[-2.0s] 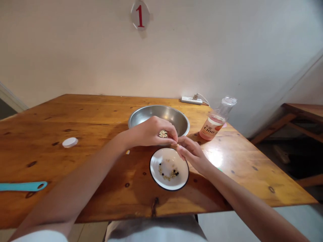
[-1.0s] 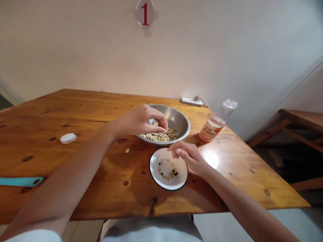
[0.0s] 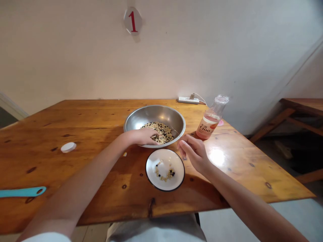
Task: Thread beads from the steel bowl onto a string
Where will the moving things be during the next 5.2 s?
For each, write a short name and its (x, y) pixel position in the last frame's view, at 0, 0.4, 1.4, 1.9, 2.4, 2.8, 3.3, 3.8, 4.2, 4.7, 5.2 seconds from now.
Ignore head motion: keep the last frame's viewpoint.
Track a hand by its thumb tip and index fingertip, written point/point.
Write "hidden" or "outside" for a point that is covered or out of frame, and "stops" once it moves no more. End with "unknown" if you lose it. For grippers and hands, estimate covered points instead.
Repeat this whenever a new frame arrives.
thin beading string: hidden hidden hidden (173, 145) (172, 144) (173, 141) (174, 138) (175, 134) stops
small pale bead: hidden hidden hidden hidden (161, 132) (163, 128) (165, 127) (166, 128) (167, 129) stops
left hand: (159, 144)/(161, 137) (156, 145)/(157, 142) (155, 142)/(158, 142) (157, 141)/(158, 142) (161, 133)/(161, 134) (165, 129)/(164, 129) (165, 130)/(166, 128) (165, 130)/(166, 128) (166, 131)/(168, 129) stops
right hand: (180, 141)/(179, 151) (178, 143)/(177, 152) (176, 144)/(175, 152) (175, 145)/(174, 153) (175, 144)/(175, 152) (176, 143)/(175, 152) (176, 141)/(179, 151) (177, 140)/(182, 152) (179, 137)/(185, 150) stops

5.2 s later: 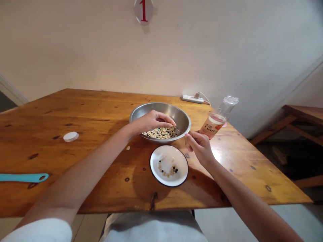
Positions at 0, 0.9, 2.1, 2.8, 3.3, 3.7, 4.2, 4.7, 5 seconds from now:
thin beading string: (180, 130) (181, 131) (181, 129) (180, 131) (172, 141) (170, 143) (171, 143) (174, 142) (174, 141)
small pale bead: (175, 126) (175, 127) (176, 123) (177, 126) (173, 135) hidden hidden hidden hidden
left hand: (174, 127)/(175, 127) (172, 126)/(175, 125) (176, 123)/(177, 123) (178, 126)/(177, 126) (172, 134)/(174, 136) (169, 135)/(170, 136) (172, 136)/(174, 137) (171, 135)/(174, 135) (172, 135)/(173, 133)
right hand: (185, 134)/(192, 148) (184, 134)/(191, 148) (182, 134)/(188, 149) (181, 135)/(184, 148) (171, 147)/(172, 152) (170, 150)/(171, 155) (171, 149)/(170, 153) (175, 146)/(181, 157) (176, 147)/(183, 158)

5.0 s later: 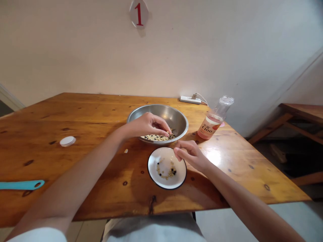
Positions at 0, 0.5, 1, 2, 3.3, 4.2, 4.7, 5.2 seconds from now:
thin beading string: (172, 143) (171, 145) (171, 146) (171, 150) (168, 147) (171, 145) stops
left hand: (168, 137)/(170, 135) (168, 138)/(169, 136) (169, 140)/(169, 139) (169, 145)/(172, 144) (171, 138)/(169, 139) (171, 138)/(171, 133) (169, 139)/(170, 134) (171, 141)/(171, 134)
right hand: (173, 148)/(180, 160) (173, 151)/(180, 162) (172, 153)/(179, 163) (171, 152)/(173, 160) (172, 151)/(171, 159) (173, 150)/(176, 158) (174, 151)/(179, 160) (174, 151)/(181, 160)

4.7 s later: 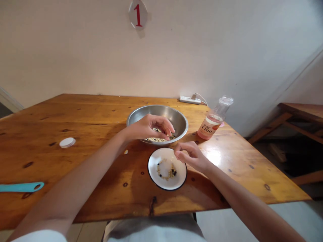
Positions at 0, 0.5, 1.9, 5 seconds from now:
left hand: (169, 140)/(170, 135) (171, 142)/(171, 134) (171, 143)/(168, 142) (152, 105)/(149, 111)
right hand: (174, 152)/(179, 161) (175, 151)/(181, 161) (171, 150)/(171, 155) unknown

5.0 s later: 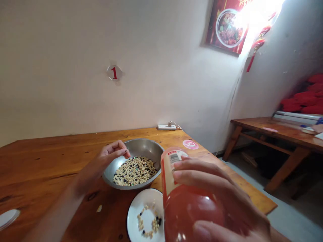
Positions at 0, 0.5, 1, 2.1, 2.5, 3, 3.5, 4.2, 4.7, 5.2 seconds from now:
clear plastic bottle of pink juice: hidden (191, 185) (192, 179) (207, 196) (194, 146) (181, 148) stops
left hand: (128, 149)/(125, 155) (126, 148)/(123, 154) (125, 148)/(121, 154) (128, 151)/(124, 155) (130, 152)/(126, 156) (130, 153)/(127, 157) (139, 158)/(136, 161) (143, 157)/(140, 160) (137, 169)/(135, 169) (137, 181)/(136, 181)

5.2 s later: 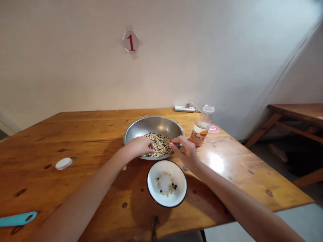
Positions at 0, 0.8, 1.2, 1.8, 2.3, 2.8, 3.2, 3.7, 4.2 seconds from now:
left hand: (154, 152)/(153, 152) (155, 153)/(155, 154) (152, 157)/(155, 155) (156, 151)/(158, 150) (157, 149)/(158, 144) (162, 141)/(159, 138) (161, 140)/(156, 135) (163, 142)/(157, 139) (163, 144)/(160, 139)
right hand: (170, 144)/(170, 147) (169, 146)/(170, 149) (170, 146)/(171, 150) (171, 145)/(172, 149) (172, 145)/(173, 148) (171, 145)/(171, 148) (169, 155)/(173, 160) (168, 157)/(171, 162) (167, 157)/(171, 163)

